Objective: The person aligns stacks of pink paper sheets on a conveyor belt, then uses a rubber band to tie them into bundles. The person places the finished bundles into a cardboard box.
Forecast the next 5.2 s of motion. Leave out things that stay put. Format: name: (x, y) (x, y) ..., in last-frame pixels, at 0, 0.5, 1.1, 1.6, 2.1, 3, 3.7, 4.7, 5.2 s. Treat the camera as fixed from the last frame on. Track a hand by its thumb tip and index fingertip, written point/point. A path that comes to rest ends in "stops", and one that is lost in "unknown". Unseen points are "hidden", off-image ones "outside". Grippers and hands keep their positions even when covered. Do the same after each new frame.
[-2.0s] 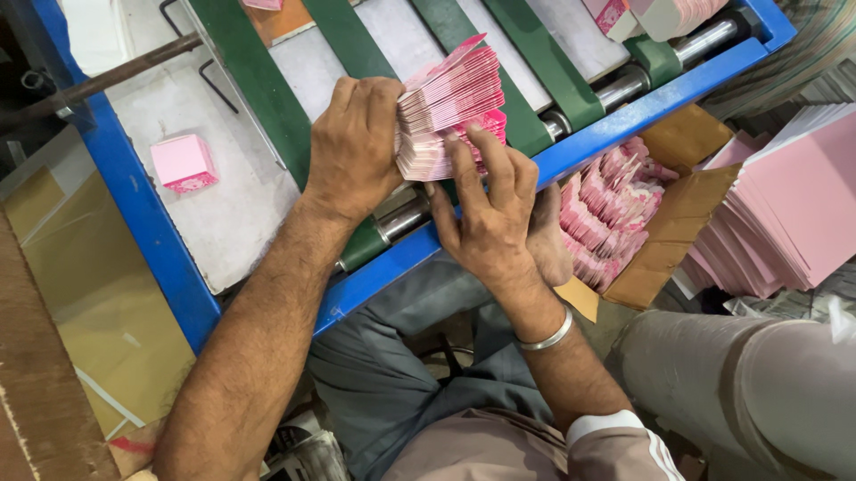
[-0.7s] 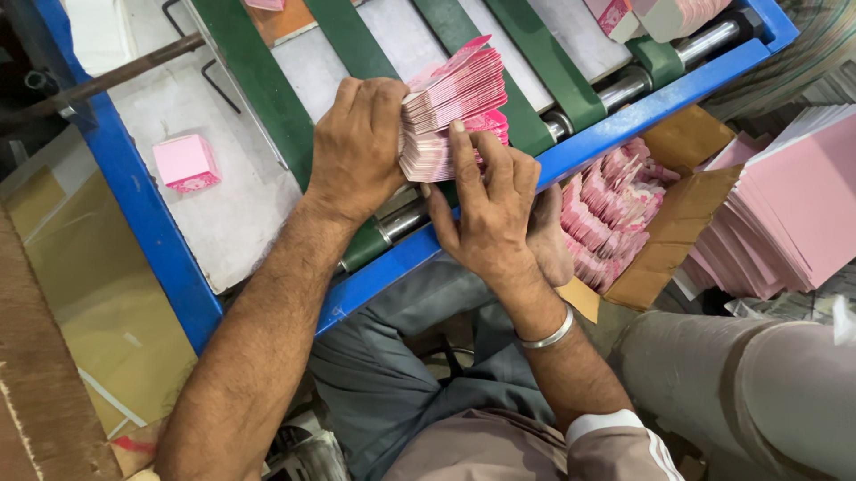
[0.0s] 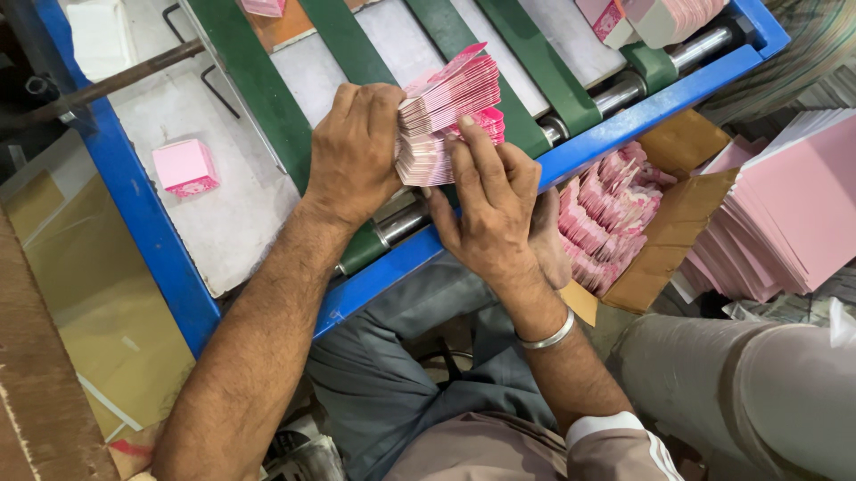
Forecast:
right hand: (436, 188)/(453, 137) (435, 187)/(452, 134) (421, 194)/(457, 125) (426, 193)/(450, 123) (427, 190)/(450, 123) (432, 190)/(450, 132) (429, 191)/(454, 123) (432, 186)/(450, 126) (433, 185)/(452, 124)

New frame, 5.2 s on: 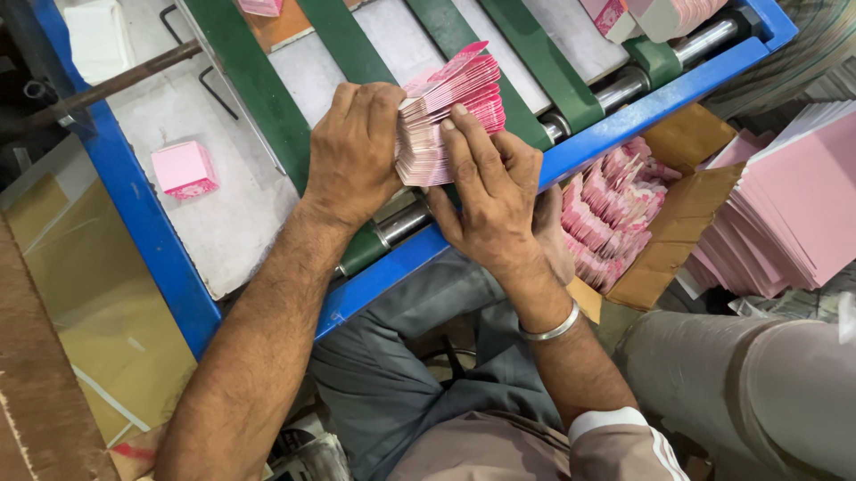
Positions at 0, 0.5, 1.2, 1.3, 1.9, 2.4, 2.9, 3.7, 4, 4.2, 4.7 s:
right hand: (431, 184)/(449, 122) (426, 183)/(454, 111) (431, 186)/(451, 119) (430, 182)/(449, 117) (433, 185)/(449, 122) (426, 183)/(454, 109) (426, 183)/(445, 110) (426, 180)/(450, 115) (422, 177)/(448, 114) (425, 180)/(447, 115) (422, 179)/(451, 98)

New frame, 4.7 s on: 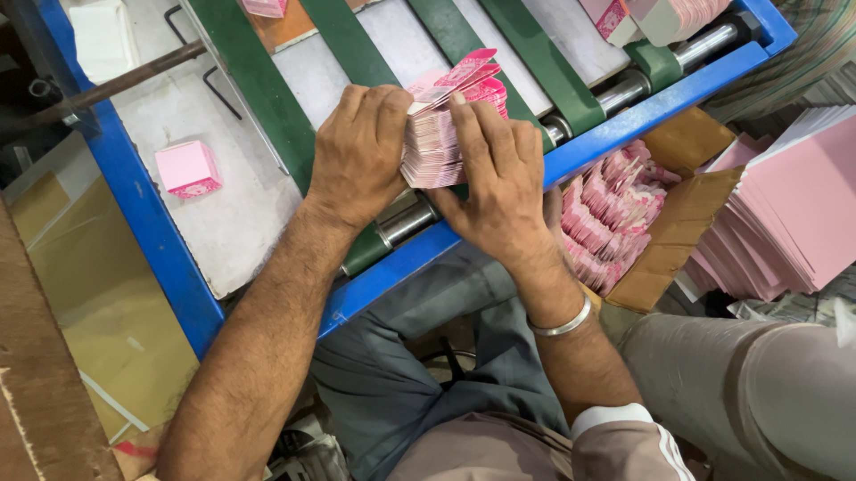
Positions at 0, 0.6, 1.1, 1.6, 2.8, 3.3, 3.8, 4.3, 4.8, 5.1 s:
stack of pink paper carton blanks: (448, 123) (445, 124) (426, 114) (407, 113) (395, 119) (393, 110) (385, 108) (406, 118) (440, 103) (440, 100)
single pink and white carton blank: hidden hidden hidden (412, 61) outside outside outside stops
left hand: (415, 132)/(406, 96) (404, 138)/(401, 96) (417, 150)/(391, 89) (398, 157)/(386, 83) outside outside (381, 171)/(368, 65) (414, 170)/(384, 95) (440, 163)/(393, 96) (444, 166)/(392, 75)
right hand: (426, 177)/(458, 96) (434, 173)/(446, 98) (424, 161)/(430, 68) (415, 160)/(415, 81) (415, 157)/(406, 75) (409, 146)/(402, 62) (405, 147)/(402, 68) (419, 161)/(404, 76) (440, 140)/(446, 27) (453, 132)/(468, 31)

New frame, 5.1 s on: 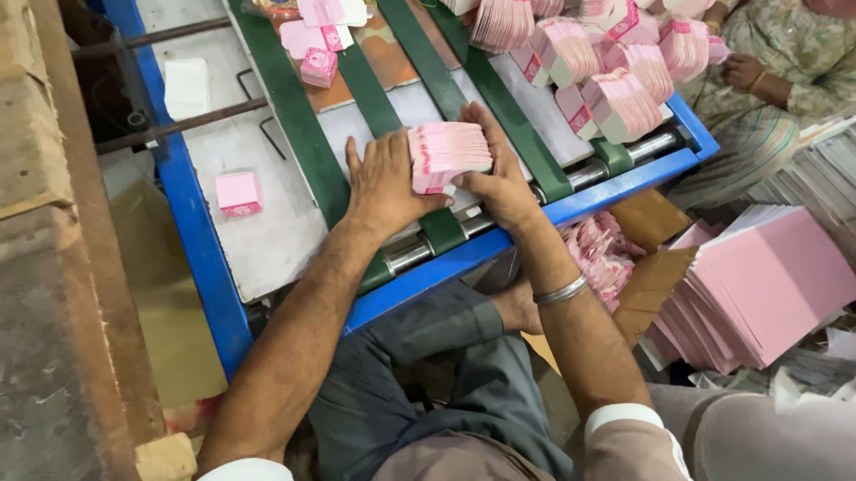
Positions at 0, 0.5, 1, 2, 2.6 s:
stack of pink paper carton blanks: (448, 155) (448, 154) (446, 160) (438, 164) (393, 139)
left hand: (446, 206)/(412, 133) (446, 194)/(410, 150) (443, 199)/(415, 149) (447, 198)/(411, 120) (360, 140)/(389, 117)
right hand: (456, 180)/(473, 107) (452, 186)/(472, 111) (447, 190)/(457, 136) (443, 186)/(455, 139) (393, 158)/(428, 122)

